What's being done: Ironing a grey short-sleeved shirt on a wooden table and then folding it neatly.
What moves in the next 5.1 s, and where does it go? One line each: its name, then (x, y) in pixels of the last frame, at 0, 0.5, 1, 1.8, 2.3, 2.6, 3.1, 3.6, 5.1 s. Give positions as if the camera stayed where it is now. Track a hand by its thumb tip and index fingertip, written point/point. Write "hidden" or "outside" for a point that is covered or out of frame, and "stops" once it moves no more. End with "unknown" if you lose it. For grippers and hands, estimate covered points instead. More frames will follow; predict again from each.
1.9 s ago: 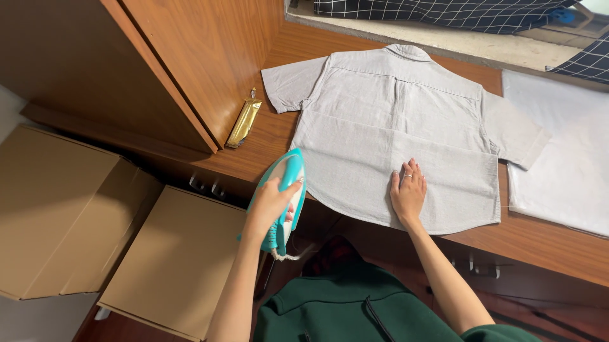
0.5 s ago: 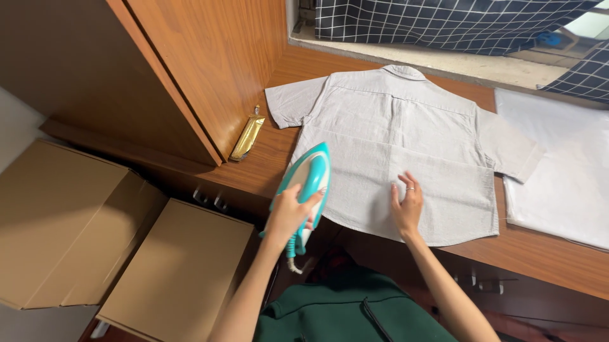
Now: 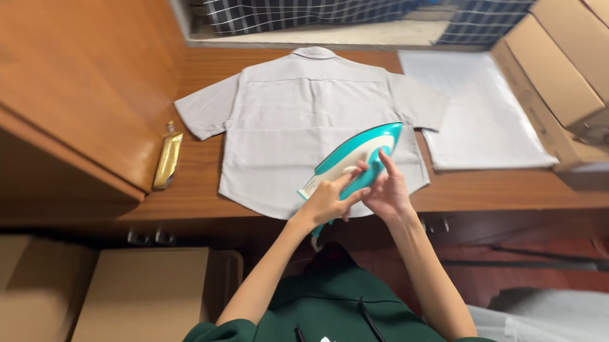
teal and white steam iron: (354, 167) (478, 176) (500, 169) (507, 177) stops
grey short-sleeved shirt: (316, 131) (316, 131) (316, 131) (316, 131) (321, 131) (320, 128) (324, 136) (328, 175) (322, 130)
left hand: (368, 192)/(361, 182) (361, 159)/(363, 166) (375, 160)/(360, 167) (245, 191)/(242, 190) (237, 186)/(232, 189) (267, 185)/(260, 190) (269, 182)/(269, 184) (267, 234)/(266, 229) (264, 135)/(280, 143)
right hand: (382, 149)/(358, 161) (505, 169)/(481, 187) (522, 173)/(500, 187) (413, 187)/(433, 173) (412, 166)/(409, 168) (380, 193)/(380, 192) (387, 186)/(390, 181) (408, 251)/(406, 244) (368, 135)/(360, 140)

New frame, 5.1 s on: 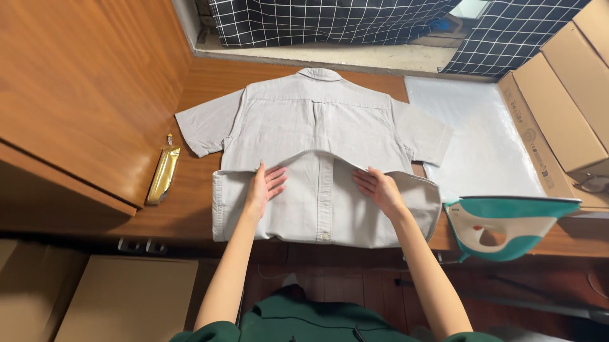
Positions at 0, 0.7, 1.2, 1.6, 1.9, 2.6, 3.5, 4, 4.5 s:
left hand: (262, 160)/(278, 167) (228, 213)/(216, 215) (222, 186)/(222, 185) (226, 155)/(222, 152) (228, 184)/(221, 183) (225, 209)/(220, 213) (224, 213)/(217, 212) (243, 195)/(244, 190) (317, 209)/(309, 192)
right hand: (367, 168)/(359, 171) (422, 225)/(436, 217) (428, 198)/(428, 198) (419, 166)/(419, 166) (411, 191)/(419, 190) (421, 221)/(423, 218) (420, 217)/(425, 210) (404, 215)/(408, 205) (334, 213)/(339, 194)

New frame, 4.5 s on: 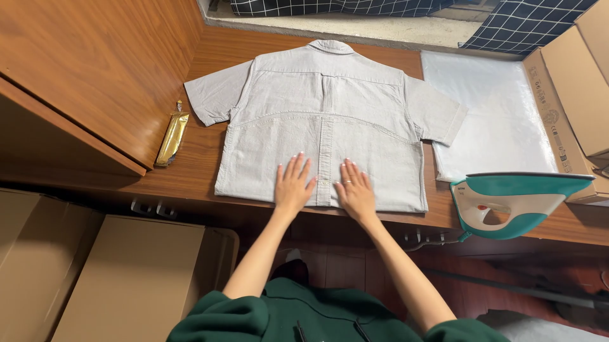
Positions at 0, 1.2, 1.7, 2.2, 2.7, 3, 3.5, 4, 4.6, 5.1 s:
left hand: (317, 178)/(311, 162) (320, 175)/(315, 159) (312, 170)/(313, 161) (315, 170)/(316, 154) (315, 171)/(316, 152) (316, 170)/(317, 151) (316, 170)/(317, 153) (316, 171)/(317, 153) (316, 169)/(316, 152) (323, 142)/(320, 127)
right hand: (334, 183)/(341, 165) (345, 171)/(348, 155) (335, 183)/(328, 164) (334, 154)/(334, 136) (337, 140)/(335, 124) (334, 173)/(333, 156) (332, 187)/(332, 167) (333, 158)/(331, 143) (382, 156)/(397, 144) (357, 160)/(367, 148)

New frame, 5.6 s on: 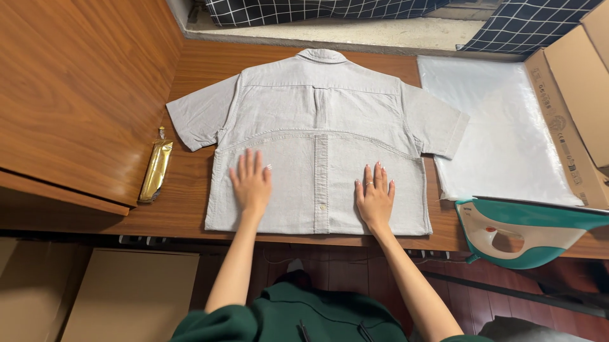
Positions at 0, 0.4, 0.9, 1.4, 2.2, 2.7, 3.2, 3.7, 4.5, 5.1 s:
grey short-sleeved shirt: (321, 141) (321, 141) (321, 141) (321, 141) (321, 141) (320, 143) (326, 143) (320, 143) (348, 143) (345, 145)
left hand: (266, 169)/(259, 153) (249, 180)/(238, 164) (249, 180)/(238, 164) (249, 179)/(237, 163) (191, 136)/(197, 137) (205, 116)/(205, 115) (263, 144)/(268, 128) (227, 170)/(220, 170) (314, 185)/(309, 181) (304, 177)/(296, 177)
right hand: (357, 183)/(367, 167) (335, 187)/(337, 171) (392, 199)/(403, 183) (389, 197)/(402, 181) (297, 160)/(303, 142) (297, 160)/(303, 143) (293, 146)/(297, 138) (269, 125)/(276, 129) (358, 127)/(365, 128) (350, 141)/(365, 141)

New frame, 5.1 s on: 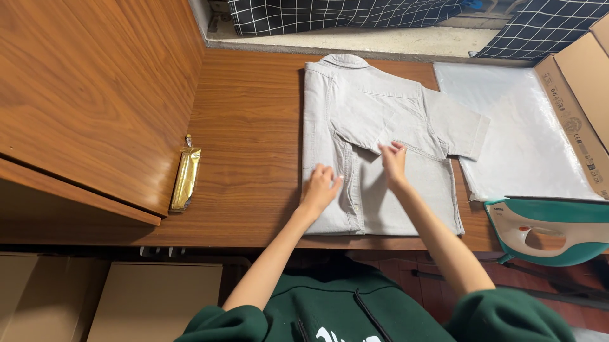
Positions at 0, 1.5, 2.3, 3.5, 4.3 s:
left hand: (341, 181)/(332, 181) (325, 173)/(320, 155) (325, 150)/(318, 133) (313, 109)/(310, 95) (312, 97)/(308, 85)
right hand: (380, 144)/(393, 144) (331, 186)/(336, 166) (333, 186)/(334, 173) (319, 133)/(318, 114) (326, 103)/(337, 87)

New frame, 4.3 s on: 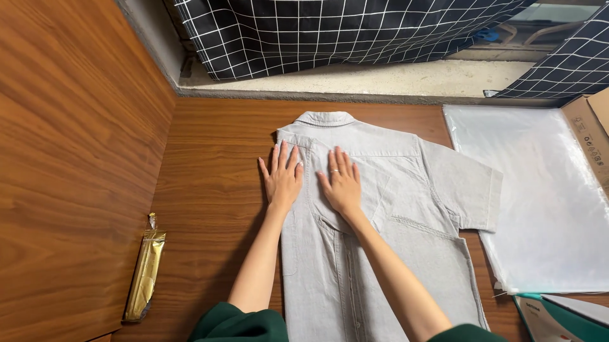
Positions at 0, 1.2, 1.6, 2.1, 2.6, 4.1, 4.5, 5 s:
grey short-sleeved shirt: (373, 223) (377, 233) (354, 220) (334, 220) (330, 224) (297, 214) stops
left hand: (300, 165)/(296, 148) (290, 236)/(275, 219) (265, 222)/(263, 219) (349, 239)/(348, 234) (427, 252)/(384, 238) (313, 251)/(302, 246) stops
right hand: (318, 173)/(330, 152) (361, 242)/(368, 222) (338, 228)/(345, 209) (421, 240)/(430, 230) (393, 280)/(395, 264) (307, 241)/(313, 212) (315, 281)/(323, 251) (325, 289)/(329, 261)

